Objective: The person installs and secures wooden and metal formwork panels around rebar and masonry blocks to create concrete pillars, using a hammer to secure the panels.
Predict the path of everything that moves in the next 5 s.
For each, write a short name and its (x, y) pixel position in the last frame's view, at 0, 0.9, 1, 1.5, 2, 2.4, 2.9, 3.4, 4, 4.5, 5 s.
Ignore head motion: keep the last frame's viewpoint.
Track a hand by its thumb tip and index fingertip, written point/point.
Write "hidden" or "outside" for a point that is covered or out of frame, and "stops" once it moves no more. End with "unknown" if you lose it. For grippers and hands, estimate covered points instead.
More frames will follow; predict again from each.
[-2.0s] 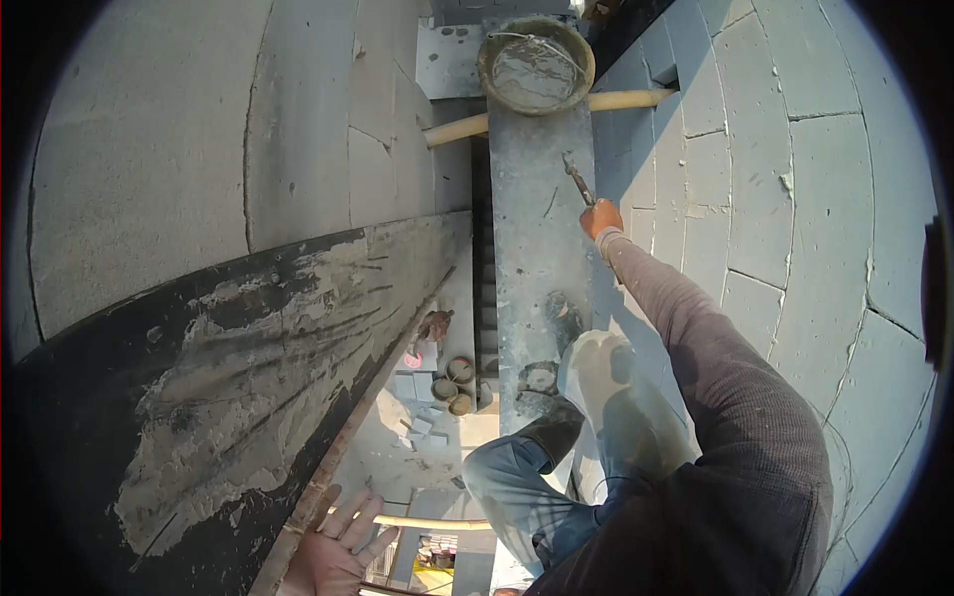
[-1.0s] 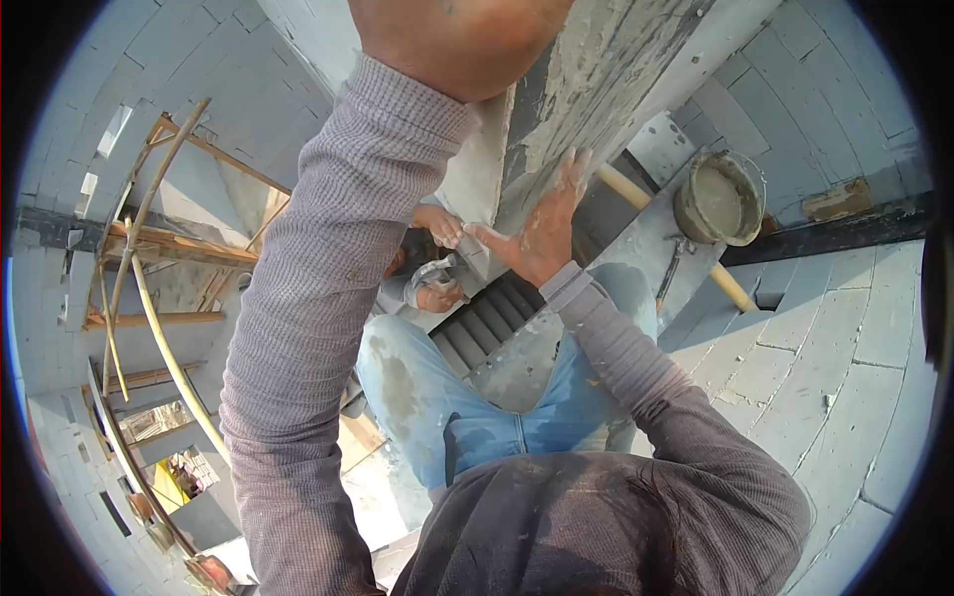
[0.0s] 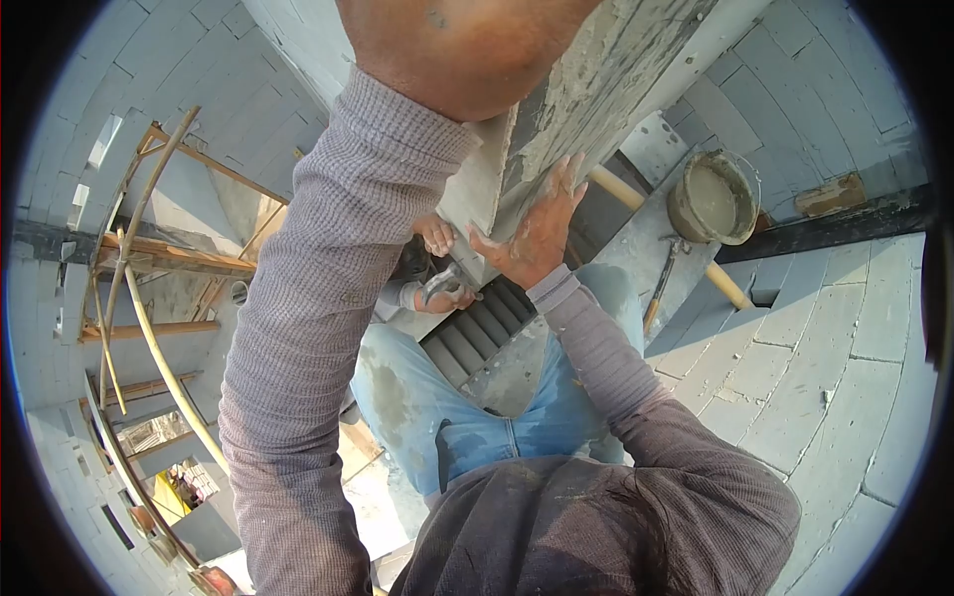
claw hammer: (660, 286) (660, 286) (660, 286) (660, 286) (660, 286) (660, 286) (664, 287) (665, 282) (728, 295) (472, 310) (368, 316)
grey plywood formwork panel: (480, 171) (476, 189) (476, 187) (445, 125) (442, 119) (442, 119) (442, 119) (324, 126) (460, 73) (482, 46) (485, 31)
right hand: (464, 234)/(565, 160) (468, 234)/(565, 164) (468, 235)/(566, 163) (471, 244)/(568, 163) (592, 198)/(621, 184) (604, 201)/(628, 189) (645, 313)/(662, 322) (646, 312)/(655, 316) (698, 334)/(695, 339) (583, 425)/(633, 372) (494, 336)/(487, 318)

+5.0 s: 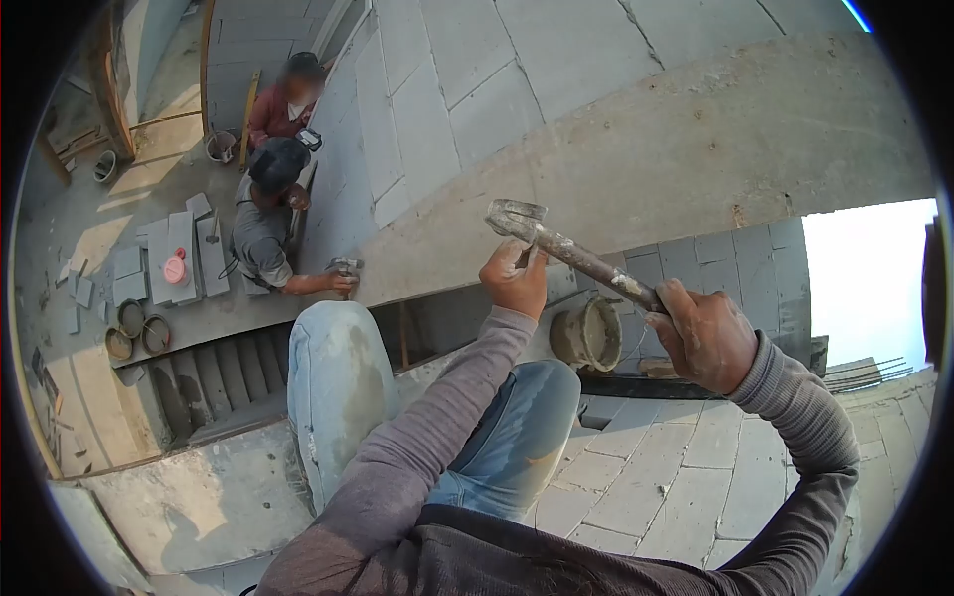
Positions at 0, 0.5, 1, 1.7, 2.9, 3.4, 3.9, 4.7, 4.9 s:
claw hammer: (593, 267) (594, 259) (631, 242) (582, 287) (537, 378) (517, 382) (532, 373) (590, 289) (591, 289)
grey plywood formwork panel: (656, 164) (653, 165) (655, 159) (646, 165) (521, 113) (528, 96) (589, 84) (601, 144) (607, 142)
left hand: (539, 243)/(532, 240) (542, 245)/(534, 243) (538, 262)/(503, 213) (519, 274)/(498, 233) (522, 255)/(494, 242) (527, 255)/(498, 244) (548, 250)/(531, 231) (540, 207)/(517, 212) (549, 212)/(527, 214)
right hand: (654, 322)/(668, 308) (653, 319)/(670, 306) (676, 314)/(692, 299) (659, 328)/(664, 299) (604, 402)/(606, 385) (587, 411)/(589, 397) (588, 422)/(588, 412) (575, 261)/(545, 256) (575, 251)/(541, 244)

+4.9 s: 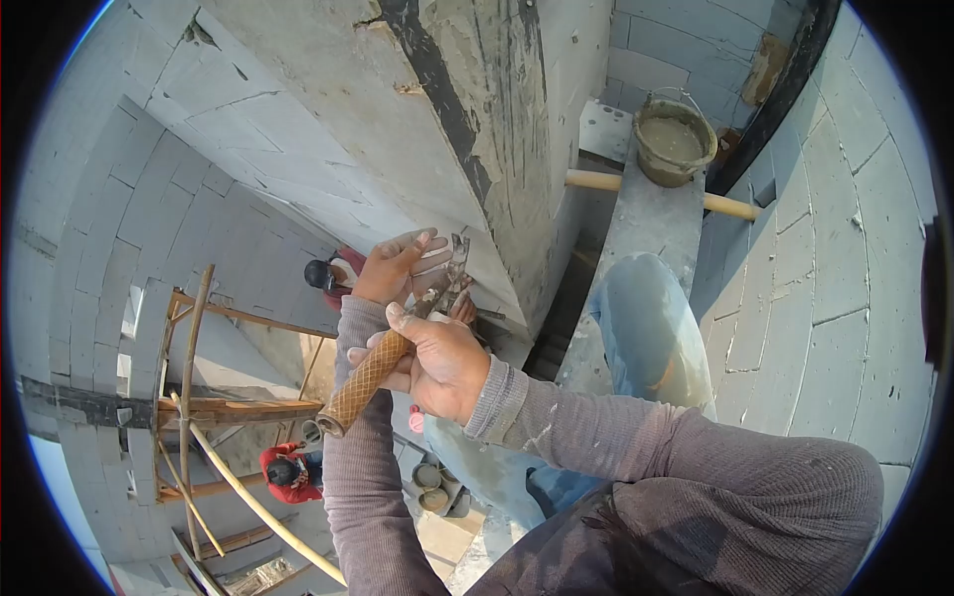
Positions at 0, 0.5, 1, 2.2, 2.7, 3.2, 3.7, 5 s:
claw hammer: (422, 310) (447, 333) (446, 348) (452, 330) (458, 340) (469, 337) (523, 364) (607, 291)
grey plywood formwork panel: (395, 127) (371, 137) (330, 165) (337, 178) (333, 165) (331, 153) (421, 138) (442, 88)
left hand: (421, 234)/(434, 232) (465, 246)/(462, 236) (466, 256)/(455, 241) (460, 243)/(449, 241) (472, 231)/(472, 222) (469, 243)/(469, 238) (450, 289)/(462, 287) (452, 237)/(456, 231)
right hand: (394, 303)/(383, 323) (416, 354)/(418, 361) (426, 369)/(430, 360) (443, 355)/(453, 337) (447, 368)/(462, 344) (463, 374)/(471, 356) (532, 401)/(537, 396) (624, 339)/(626, 331)

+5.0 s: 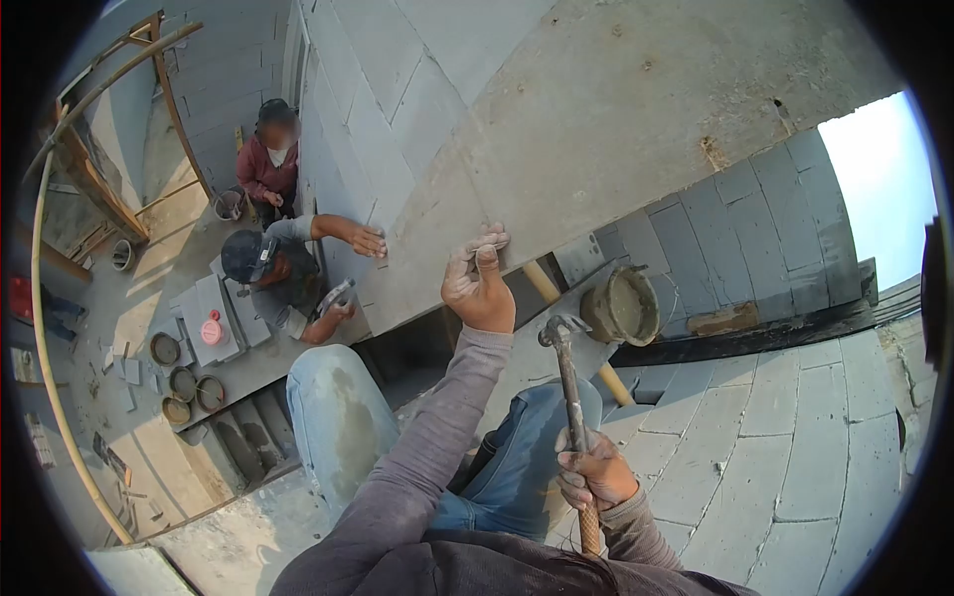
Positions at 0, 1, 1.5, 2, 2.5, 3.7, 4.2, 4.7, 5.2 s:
claw hammer: (574, 410) (513, 325) (530, 313) (548, 297) (523, 286) (474, 390) (508, 342) (548, 308) (547, 301)
left hand: (489, 247)/(488, 242) (508, 243)/(505, 227) (510, 240)/(503, 224) (509, 242)/(493, 231) (500, 263)/(486, 242) (499, 264)/(485, 239) (495, 265)/(485, 238) (501, 261)/(492, 233) (500, 270)/(481, 242)
right hand: (563, 459)/(564, 452) (622, 393)/(626, 333) (629, 384)/(631, 319) (643, 373)/(636, 318) (655, 376)/(659, 307) (623, 416)/(593, 355) (638, 405)/(615, 335) (644, 370)/(619, 305) (644, 354)/(620, 294)

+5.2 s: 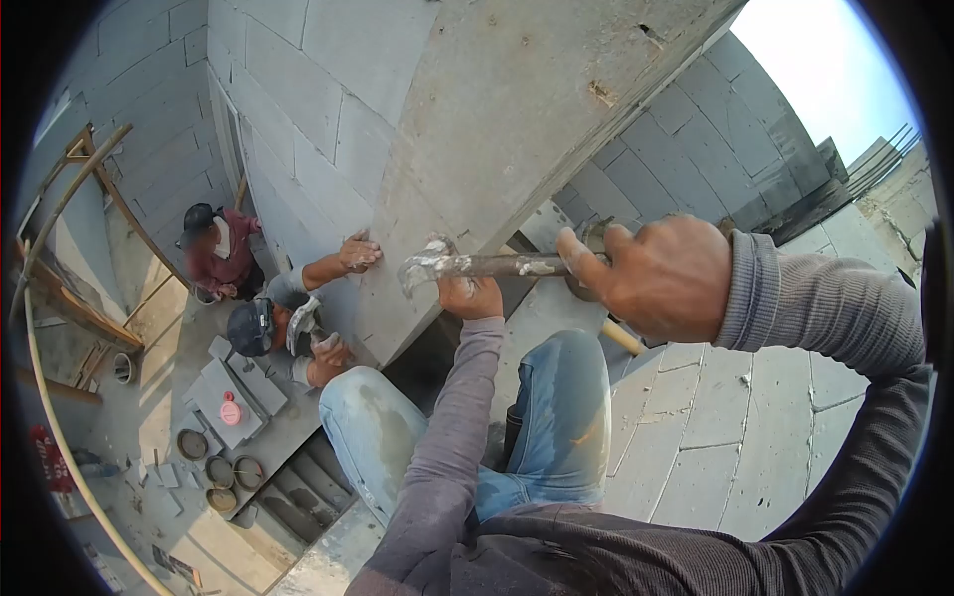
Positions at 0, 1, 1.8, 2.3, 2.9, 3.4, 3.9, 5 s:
claw hammer: (504, 265) (505, 291) (627, 349) (565, 367) (650, 303) (596, 327) (588, 333) (591, 338)
grey plywood formwork panel: (514, 112) (510, 103) (486, 159) (503, 156) stops
left hand: (469, 260)/(443, 240) (469, 248)/(454, 235) (504, 234)/(449, 203) (508, 272)/(436, 212) (339, 271)/(330, 257) (292, 309)/(288, 296) (291, 305)/(290, 293) (301, 301)/(301, 290)
right hand: (603, 283)/(564, 239) (617, 298)/(586, 250) (614, 380)/(620, 383) (549, 386)/(551, 394) (643, 320)/(633, 332) (590, 355)/(585, 375) (583, 357)/(579, 378) (586, 364)/(581, 384)

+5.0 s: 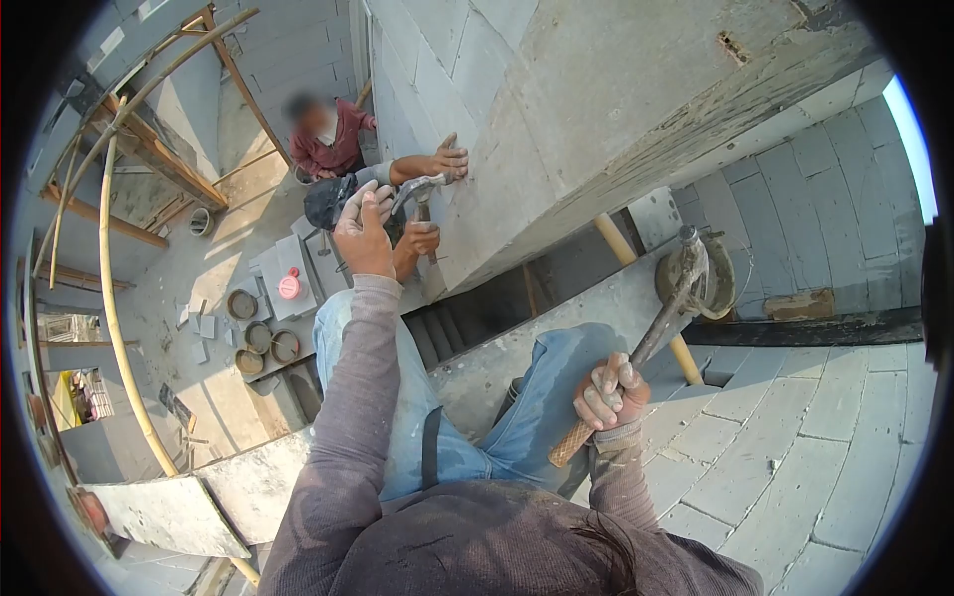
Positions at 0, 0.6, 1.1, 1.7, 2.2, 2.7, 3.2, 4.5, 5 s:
claw hammer: (647, 343) (649, 337) (650, 330) (651, 338) (659, 338) (666, 344) (680, 343) (691, 328) (688, 303)
grey plywood formwork panel: (596, 104) (596, 104) (596, 104) (596, 104) (596, 104) (596, 104) (596, 104) outside outside
left hand: (367, 193)/(373, 184) (372, 193)/(377, 184) (373, 191)/(379, 184) (364, 196)/(374, 189) (379, 199)/(387, 194) (395, 202)/(402, 196) (524, 161)/(474, 103) (641, 131)/(613, 67) (612, 132)/(581, 94)
right hand: (630, 368)/(614, 388) (630, 364)/(615, 385) (634, 362)/(619, 380) (640, 360)/(625, 381) (647, 361)/(634, 382) (655, 363)/(641, 387) (665, 368)/(657, 389) (678, 322)/(677, 337) (678, 295)/(680, 310)

